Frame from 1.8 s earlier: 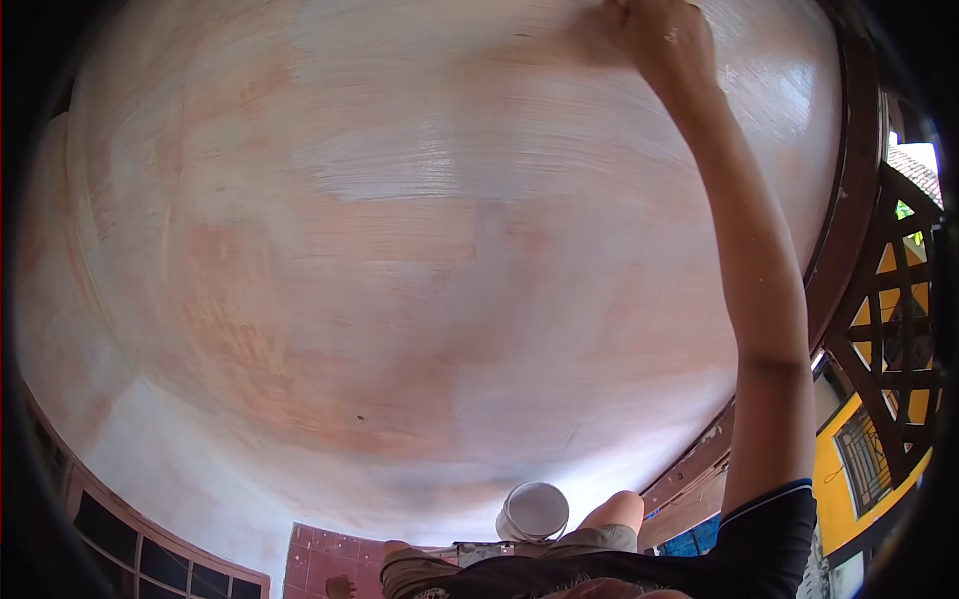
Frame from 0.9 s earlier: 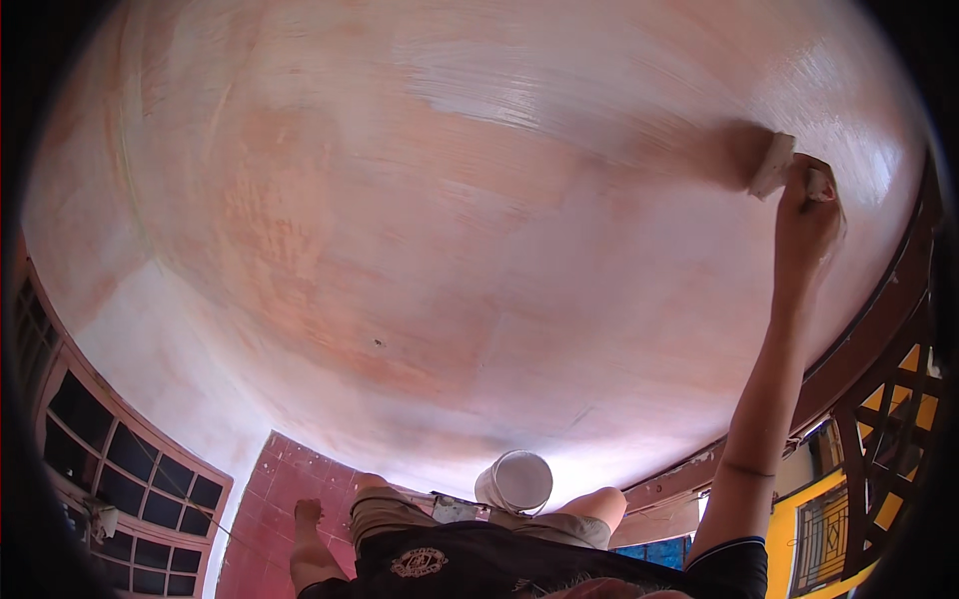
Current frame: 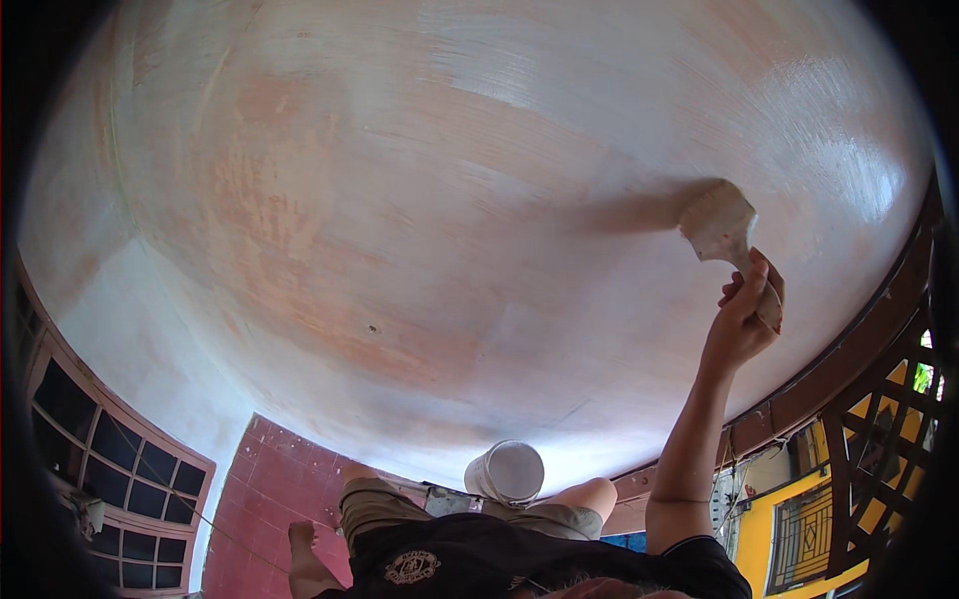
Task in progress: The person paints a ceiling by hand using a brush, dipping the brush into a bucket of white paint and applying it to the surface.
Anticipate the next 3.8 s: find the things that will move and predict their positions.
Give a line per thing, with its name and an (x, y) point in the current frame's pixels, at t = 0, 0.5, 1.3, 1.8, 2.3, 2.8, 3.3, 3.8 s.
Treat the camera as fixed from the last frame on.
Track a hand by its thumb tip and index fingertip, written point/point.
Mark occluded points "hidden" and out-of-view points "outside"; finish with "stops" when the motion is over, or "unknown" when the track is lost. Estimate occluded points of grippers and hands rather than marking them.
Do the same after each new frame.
wide paintbrush with red-tipped handle: (734, 247) (427, 128) (597, 205) (515, 158) (650, 253) (492, 241) (520, 407) (539, 408)
left hand: (315, 525)/(320, 527) (313, 516)/(308, 513) (308, 511)/(306, 510) (304, 530)/(309, 535) (302, 521)/(299, 516) (304, 509)/(301, 509) (348, 414)/(340, 419) (463, 455)/(454, 452)
right hand: (762, 260)/(746, 250) (403, 141)/(412, 123) (573, 218)/(585, 196) (523, 162)/(521, 153) (643, 270)/(649, 255) (508, 256)/(504, 236) (540, 400)/(526, 397) (555, 404)/(546, 401)

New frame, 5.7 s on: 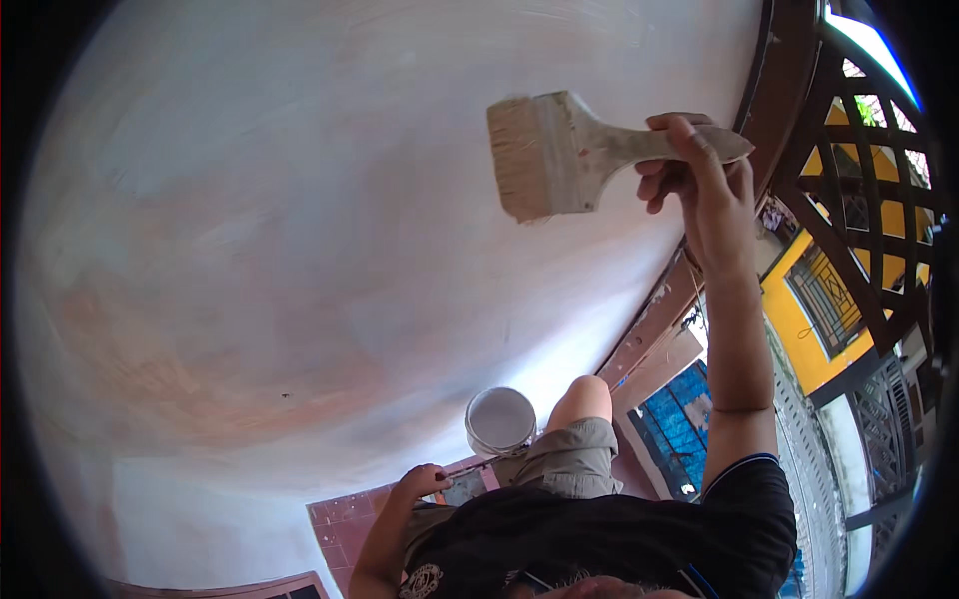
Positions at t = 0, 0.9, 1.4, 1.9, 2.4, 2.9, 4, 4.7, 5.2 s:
wide paintbrush with red-tipped handle: (599, 150) (505, 401) (491, 423) (498, 419) (504, 411) (518, 398) (483, 229) hidden outside
right hand: (671, 131)/(641, 133) (500, 389)/(508, 396) (487, 413)/(494, 420) (492, 411)/(498, 416) (502, 392)/(510, 402) (537, 366)/(538, 375) (549, 191)/(529, 200) unknown

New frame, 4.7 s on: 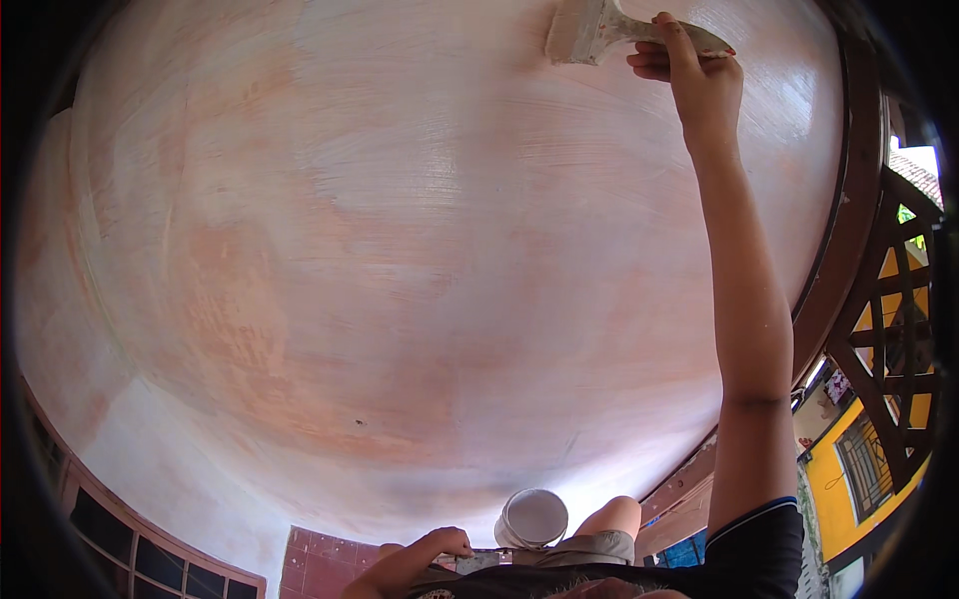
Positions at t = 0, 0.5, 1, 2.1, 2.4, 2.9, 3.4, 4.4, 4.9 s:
wide paintbrush with red-tipped handle: (617, 28) (674, 48) (542, 26) (739, 35) (771, 44) (433, 46) (759, 144) (682, 273) (518, 385)
left hand: (472, 554)/(468, 550) (472, 554)/(467, 550) (470, 553)/(465, 550) (469, 555)/(465, 551) (471, 553)/(468, 550) (471, 554)/(467, 550) (471, 554)/(468, 549) (480, 524)/(475, 521) (519, 428)/(522, 389)
right hand: (661, 18)/(650, 30) (662, 18)/(684, 38) outside/(588, 2) outside (775, 11)/(780, 32) outside/(464, 13) (764, 122)/(766, 133) (708, 298)/(704, 283) (516, 423)/(526, 392)

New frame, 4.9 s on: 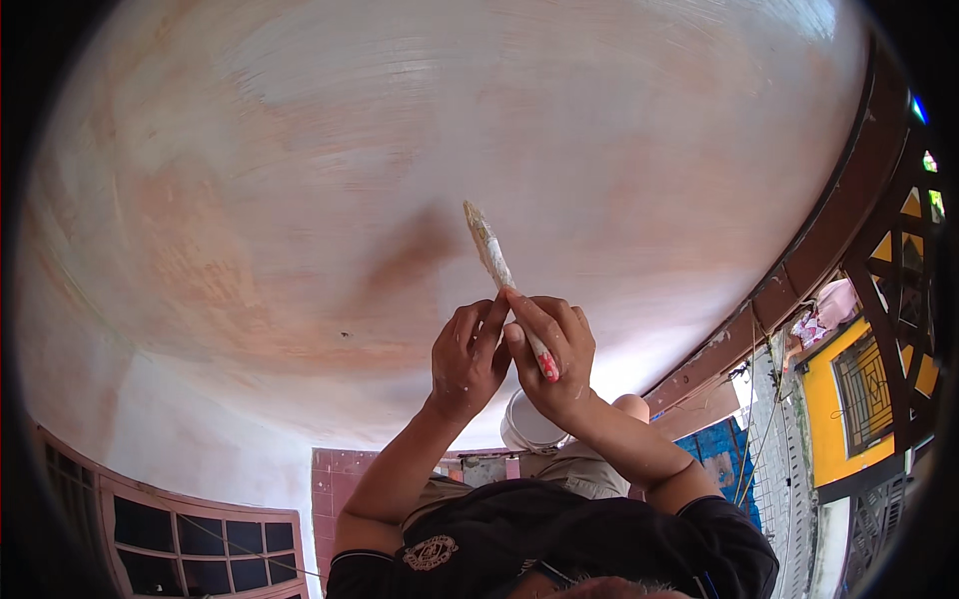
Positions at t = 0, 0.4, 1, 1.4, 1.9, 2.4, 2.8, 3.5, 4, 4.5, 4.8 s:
wide paintbrush with red-tipped handle: (502, 277) (474, 278) (329, 157) (157, 227) (365, 165) (189, 206) (255, 155) (156, 217) (338, 143) (244, 220) (211, 238)
left hand: (510, 327)/(509, 282) (489, 301)/(482, 266) (319, 162)/(318, 140) (162, 223)/(154, 218) (380, 166)/(362, 144) (173, 205)/(180, 202) (268, 158)/(251, 151) (152, 206)/(153, 207) (363, 156)/(334, 136) (230, 225)/(226, 216) (221, 234)/(208, 227)
right hand: (504, 324)/(512, 286) (469, 374)/(490, 305) (561, 358)/(561, 342) (578, 372)/(576, 363) (564, 377)/(562, 372) (571, 384)/(568, 383) (568, 381)/(565, 382) (587, 374)/(583, 375) (607, 370)/(607, 371) stops

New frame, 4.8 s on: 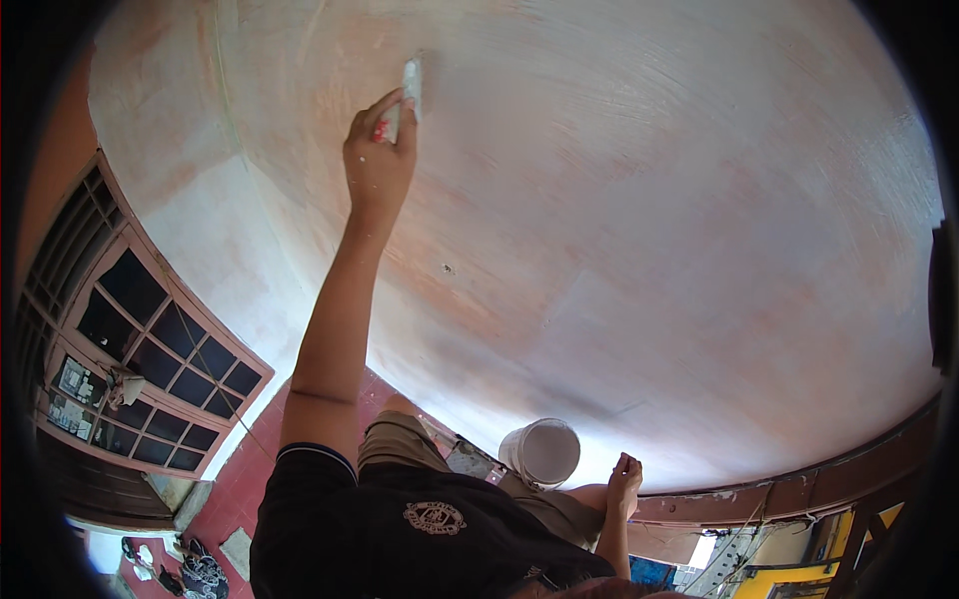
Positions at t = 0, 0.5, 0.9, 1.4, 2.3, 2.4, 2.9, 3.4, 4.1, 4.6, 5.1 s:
wide paintbrush with red-tipped handle: (403, 102) (645, 226) (396, 117) (550, 180) (369, 109) (404, 105) (653, 230) (412, 71) outside outside outside
left hand: (416, 106)/(406, 91) (640, 244)/(640, 208) (391, 117)/(386, 105) (561, 209)/(554, 171) (382, 108)/(375, 102) (412, 110)/(399, 101) (652, 257)/(653, 222) (406, 56)/(404, 57) outside outside outside

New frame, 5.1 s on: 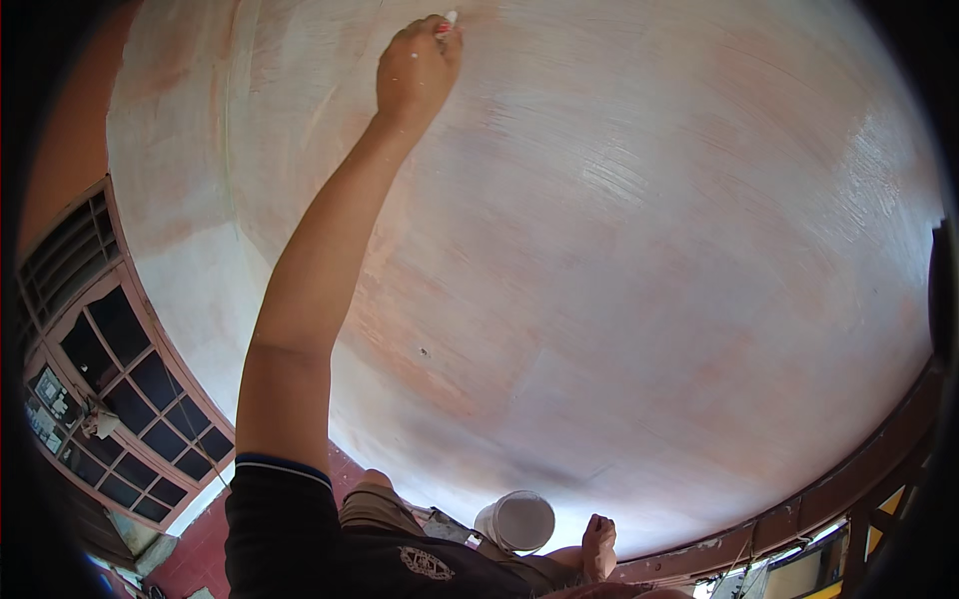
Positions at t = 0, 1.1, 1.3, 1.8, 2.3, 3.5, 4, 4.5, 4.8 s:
wide paintbrush with red-tipped handle: (448, 22) (406, 25) (593, 41) (577, 28) (438, 39) (404, 167) (474, 289) (377, 265) (499, 364)
left hand: (464, 26)/(448, 25) (420, 25)/(409, 26) (611, 55)/(596, 40) outside (454, 38)/(441, 37) (416, 176)/(405, 165) (465, 295)/(461, 276) (381, 271)/(375, 260) (500, 393)/(502, 371)

